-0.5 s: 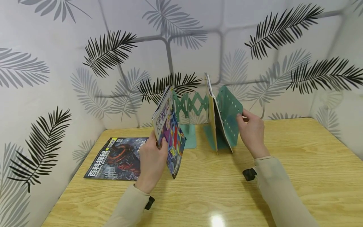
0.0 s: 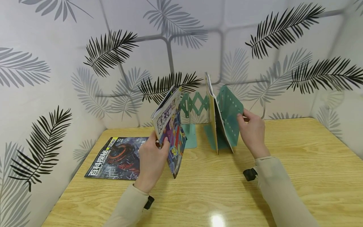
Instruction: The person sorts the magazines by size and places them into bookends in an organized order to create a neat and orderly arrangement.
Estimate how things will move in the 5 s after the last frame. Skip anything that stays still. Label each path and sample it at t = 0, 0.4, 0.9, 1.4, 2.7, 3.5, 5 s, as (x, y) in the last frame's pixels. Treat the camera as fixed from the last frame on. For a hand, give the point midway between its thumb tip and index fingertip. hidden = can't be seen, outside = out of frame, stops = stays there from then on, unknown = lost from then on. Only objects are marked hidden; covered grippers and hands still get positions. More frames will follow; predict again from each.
colorful purple cartoon-cover magazine: (171, 131) (171, 130) (171, 128) (171, 127) (174, 122) (175, 119) (176, 119)
left hand: (168, 133) (167, 133) (167, 131) (166, 128) (171, 124) (173, 123) (172, 119)

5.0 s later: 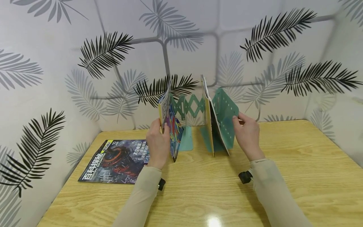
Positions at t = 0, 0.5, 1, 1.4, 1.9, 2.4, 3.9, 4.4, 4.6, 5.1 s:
left hand: (168, 121) (169, 121) (169, 119) (169, 119) (168, 120) (169, 120) (163, 129) (148, 134) (145, 137) (134, 142)

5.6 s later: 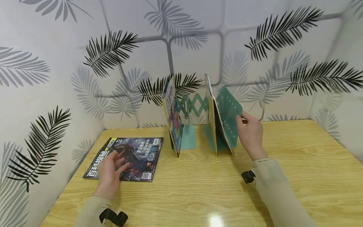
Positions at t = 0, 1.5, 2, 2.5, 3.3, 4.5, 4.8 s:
dark magazine with red creature cover: (125, 158) (126, 158) (127, 157) (128, 157) (129, 155) stops
left hand: (123, 148) (101, 161) (92, 165) (94, 164) (98, 162) (102, 158) (106, 156)

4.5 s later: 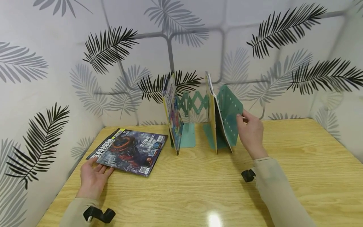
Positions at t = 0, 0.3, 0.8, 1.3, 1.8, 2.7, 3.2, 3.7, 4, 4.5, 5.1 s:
dark magazine with red creature cover: (129, 151) (129, 151) (129, 150) (129, 148) (130, 149) (128, 145) (125, 140) (124, 135) (124, 134) (126, 133) (128, 134)
left hand: (101, 156) (105, 154) (110, 153) (119, 149) (120, 150) (117, 143) (116, 137) (118, 136) (119, 135) (122, 135) (125, 135)

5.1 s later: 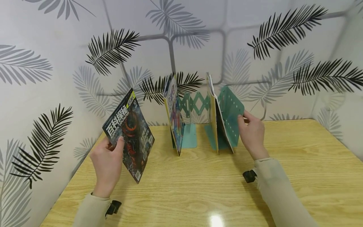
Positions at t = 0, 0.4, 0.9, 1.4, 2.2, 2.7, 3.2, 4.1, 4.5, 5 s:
dark magazine with red creature cover: (130, 134) (129, 137) (128, 142) (132, 146) (143, 157) (150, 159) (158, 154) (168, 143) (167, 140) (167, 139)
left hand: (127, 136) (126, 139) (124, 146) (128, 151) (136, 165) (143, 165) (151, 161) (160, 147) (160, 143) (161, 141)

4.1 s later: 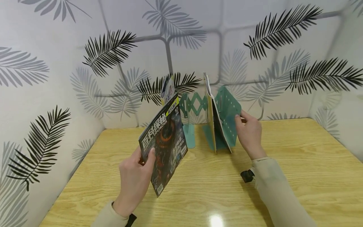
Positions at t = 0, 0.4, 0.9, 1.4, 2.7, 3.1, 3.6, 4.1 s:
dark magazine with red creature cover: (165, 144) (164, 141) (164, 139) (168, 136) (171, 131) (172, 130) (174, 128) (177, 126)
left hand: (157, 147) (157, 143) (158, 141) (161, 138) (164, 137) (166, 133) (168, 133) (172, 129)

